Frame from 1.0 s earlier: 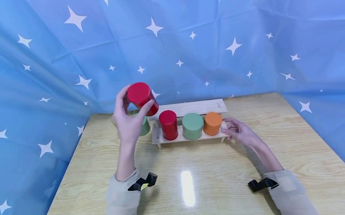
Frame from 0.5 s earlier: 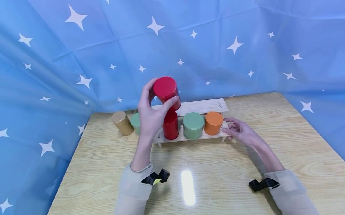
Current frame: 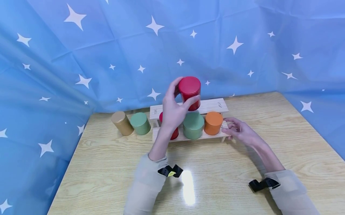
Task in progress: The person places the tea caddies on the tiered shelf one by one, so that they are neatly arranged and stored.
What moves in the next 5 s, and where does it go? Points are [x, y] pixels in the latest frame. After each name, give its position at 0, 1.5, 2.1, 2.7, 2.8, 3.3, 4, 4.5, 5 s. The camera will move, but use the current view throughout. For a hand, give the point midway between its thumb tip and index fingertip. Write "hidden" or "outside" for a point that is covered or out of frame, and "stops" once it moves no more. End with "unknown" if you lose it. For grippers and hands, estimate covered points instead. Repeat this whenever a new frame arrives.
large red tea caddy: [190, 93] [213, 93] stops
left hand: [196, 86] [218, 85] [217, 84] [198, 83] [191, 84] [158, 93] [131, 107] [123, 113] [124, 116]

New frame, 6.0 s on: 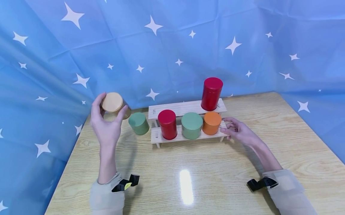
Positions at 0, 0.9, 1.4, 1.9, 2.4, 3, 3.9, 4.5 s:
gold tea caddy: [116, 106] [169, 87] [182, 91] [187, 95] stops
left hand: [120, 100] [175, 80] [188, 83] [194, 86] [196, 87] [188, 81] [146, 93] [139, 110]

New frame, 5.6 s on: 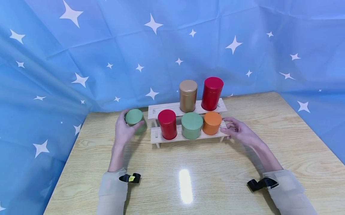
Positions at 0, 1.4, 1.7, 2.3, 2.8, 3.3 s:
short green tea caddy: [136, 121] [155, 98] [161, 99] [167, 100] stops
left hand: [140, 116] [159, 93] [165, 94] [171, 95] [171, 96] [167, 95]

